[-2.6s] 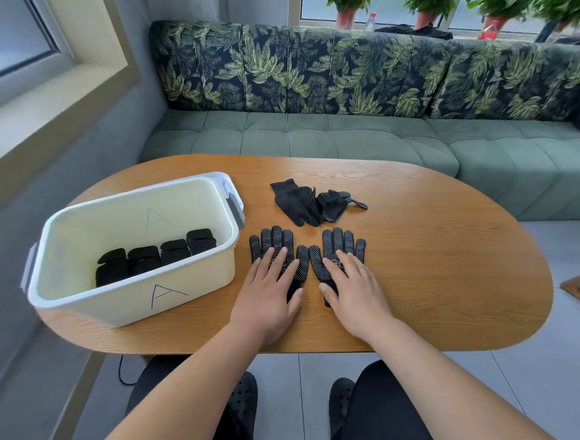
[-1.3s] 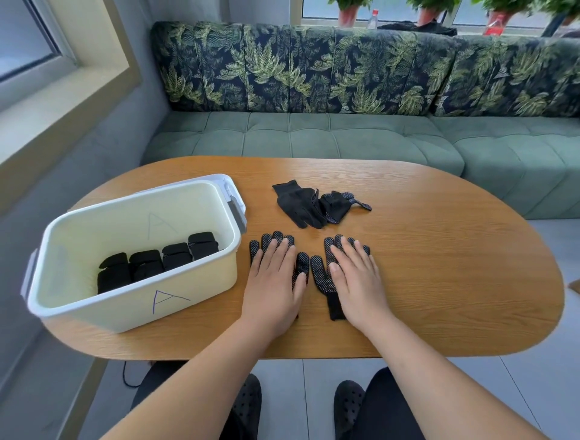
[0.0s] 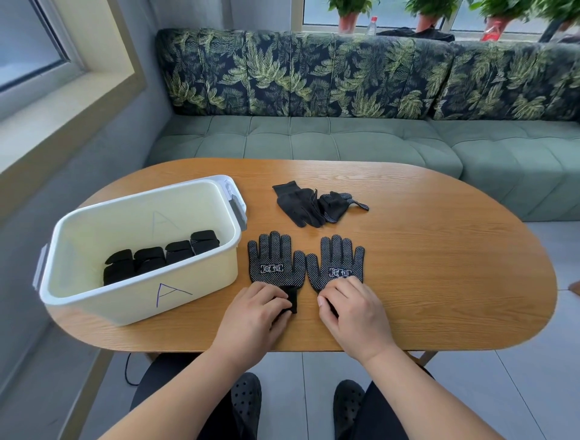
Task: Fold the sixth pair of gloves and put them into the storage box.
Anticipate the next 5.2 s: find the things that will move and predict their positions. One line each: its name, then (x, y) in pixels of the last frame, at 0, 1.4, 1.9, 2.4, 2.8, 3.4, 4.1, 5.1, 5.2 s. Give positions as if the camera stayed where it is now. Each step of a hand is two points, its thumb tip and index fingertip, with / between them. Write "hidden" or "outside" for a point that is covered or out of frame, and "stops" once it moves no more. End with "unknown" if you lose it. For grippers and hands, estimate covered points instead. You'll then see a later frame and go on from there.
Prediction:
black dotted work glove: (275, 267) (384, 275) (368, 272) (344, 217) (321, 258) (320, 267) (321, 269) (309, 257) (307, 256)
black dotted work glove: (337, 267) (322, 273) (322, 273) (322, 273) (322, 273) (322, 273) hidden hidden hidden
left hand: (290, 309)/(288, 305) (314, 303)/(304, 281) (311, 300)/(302, 272) (310, 299)/(299, 267) (308, 298)/(297, 266) (308, 301)/(295, 260) (309, 302)/(297, 265) (300, 291)/(293, 265) (294, 291)/(288, 260)
right hand: (324, 294)/(324, 298) (416, 263)/(401, 265) (386, 253)/(374, 266) (352, 203)/(353, 194) (330, 297)/(321, 284) (331, 305)/(324, 294) (334, 306)/(326, 298) (300, 261)/(311, 236) (297, 259)/(310, 233)

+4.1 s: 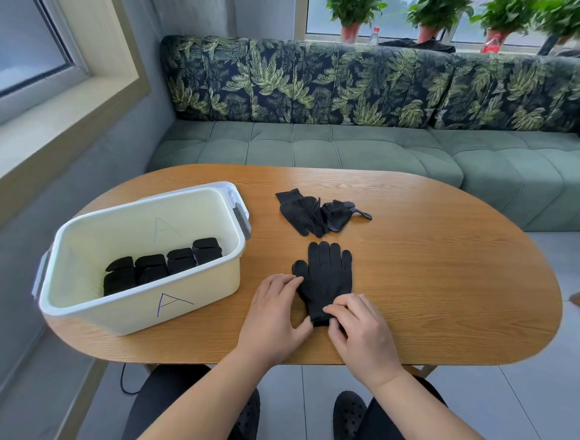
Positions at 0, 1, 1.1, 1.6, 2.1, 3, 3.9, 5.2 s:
black dotted work glove: (324, 279) (312, 267) (310, 266) (316, 276) (317, 298) (318, 285) (315, 287) (313, 290)
left hand: (312, 313)/(300, 275) (303, 302)/(296, 275) (297, 301)/(291, 269) (296, 297)/(293, 268) (308, 300)/(299, 276) (309, 315)/(308, 289) (309, 324)/(301, 316) (301, 313)/(298, 295)
right hand: (337, 318)/(329, 309) (303, 271)/(315, 245) (300, 269)/(314, 242) (298, 293)/(305, 256) (320, 298)/(333, 267) (326, 310)/(325, 282) (317, 335)/(322, 319) (331, 311)/(329, 295)

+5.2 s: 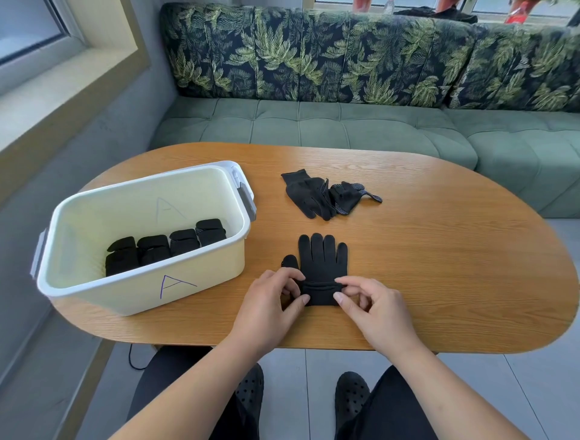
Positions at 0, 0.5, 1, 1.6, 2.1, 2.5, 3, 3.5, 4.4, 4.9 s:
black dotted work glove: (320, 274) (321, 274) (321, 273) (322, 273) (323, 282) (324, 283) (322, 282) (324, 283) (332, 284) (325, 276)
black dotted work glove: (321, 292) (322, 293) (322, 293) (322, 289) (323, 289) (324, 290) (322, 290) (324, 289) (333, 287) (325, 278)
left hand: (307, 297)/(305, 279) (306, 295)/(304, 281) (306, 297)/(309, 289) (309, 302)/(311, 286) (303, 292)/(306, 277) (305, 296)/(312, 280) (313, 303)/(310, 283) (310, 300)/(311, 280) (324, 316)/(321, 281) (326, 312)/(317, 266)
right hand: (338, 296)/(336, 279) (338, 300)/(338, 293) (340, 298)/(336, 288) (338, 297)/(334, 284) (344, 291)/(340, 277) (343, 290)/(340, 278) (336, 300)/(335, 283) (342, 302)/(335, 278) (354, 285)/(348, 274) (336, 296)/(335, 270)

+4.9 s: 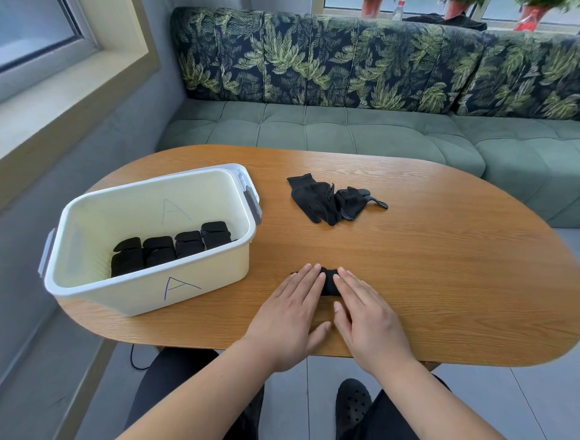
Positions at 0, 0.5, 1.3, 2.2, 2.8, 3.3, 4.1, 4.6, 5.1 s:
black dotted work glove: (329, 282) (320, 283) (325, 281) (307, 247) (211, 211) (169, 230) (152, 254) (148, 260) (157, 251)
black dotted work glove: (329, 284) (320, 285) (325, 284) (306, 252) (206, 215) (164, 234) (148, 256) (144, 262) hidden
left hand: (329, 319)/(322, 272) (310, 295)/(303, 265) (325, 282)/(313, 274) (300, 247)/(286, 239) (195, 206)/(189, 204) (102, 218)/(121, 216) (100, 218)/(121, 215) (106, 221)/(120, 218) (97, 217)/(117, 214)
right hand: (340, 303)/(340, 276) (341, 297)/(339, 266) (350, 297)/(338, 281) (312, 237)/(315, 224) (213, 199)/(220, 191) (167, 216)/(172, 208) (160, 253)/(164, 243) (152, 268)/(145, 259) (161, 227)/(150, 234)

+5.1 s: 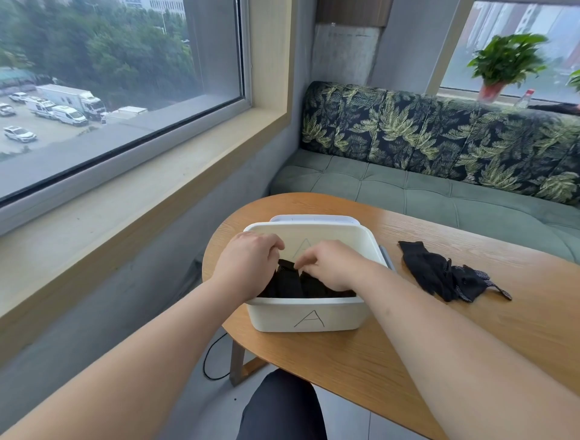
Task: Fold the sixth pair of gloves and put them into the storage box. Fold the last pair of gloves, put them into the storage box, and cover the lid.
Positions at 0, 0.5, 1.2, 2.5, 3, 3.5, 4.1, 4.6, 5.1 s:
black dotted work glove: (426, 269) (426, 269) (426, 269) (439, 266) (444, 285) (445, 315) (456, 348) (442, 325) (428, 314)
black dotted work glove: (469, 282) (469, 282) (469, 282) (474, 285) (471, 312) (496, 344) (499, 345) (495, 343) (498, 324)
left hand: (271, 244)/(280, 245) (336, 252)/(339, 242) (451, 314)/(449, 296) (454, 320)/(444, 286) (449, 333)/(447, 305) (438, 344)/(438, 337) (449, 292)/(434, 270) (456, 379)/(439, 359) (424, 356)/(425, 340)
right hand: (307, 263)/(295, 266) (370, 249)/(356, 249) (461, 312)/(450, 300) (461, 316)/(464, 298) (461, 343)/(468, 338) (483, 377)/(498, 376) (485, 378)/(499, 375) (487, 376)/(494, 371) (516, 316)/(514, 317)

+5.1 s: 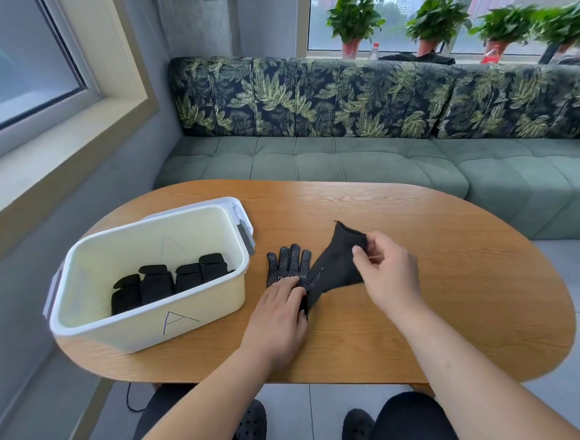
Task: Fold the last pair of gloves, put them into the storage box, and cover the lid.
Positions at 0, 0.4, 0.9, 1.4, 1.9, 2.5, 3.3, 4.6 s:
black dotted work glove: (289, 273) (291, 276) (291, 276) (291, 276) (291, 276) (291, 276) (284, 286) (367, 308)
black dotted work glove: (337, 262) (346, 232) (345, 286) (355, 277) (355, 277) (355, 277) (356, 286) (339, 271)
left hand: (301, 310)/(303, 295) (305, 308)/(303, 279) (309, 309)/(305, 283) (312, 286)/(297, 258) (317, 292)/(311, 264) (319, 323)/(314, 287) (312, 330)/(305, 313) (348, 304)/(338, 283)
right hand: (356, 250)/(354, 250) (364, 237)/(360, 226) (345, 297)/(355, 305) (336, 293)/(343, 266) (327, 300)/(331, 272) (330, 310)/(334, 282) (339, 318)/(336, 310) (385, 293)/(377, 308)

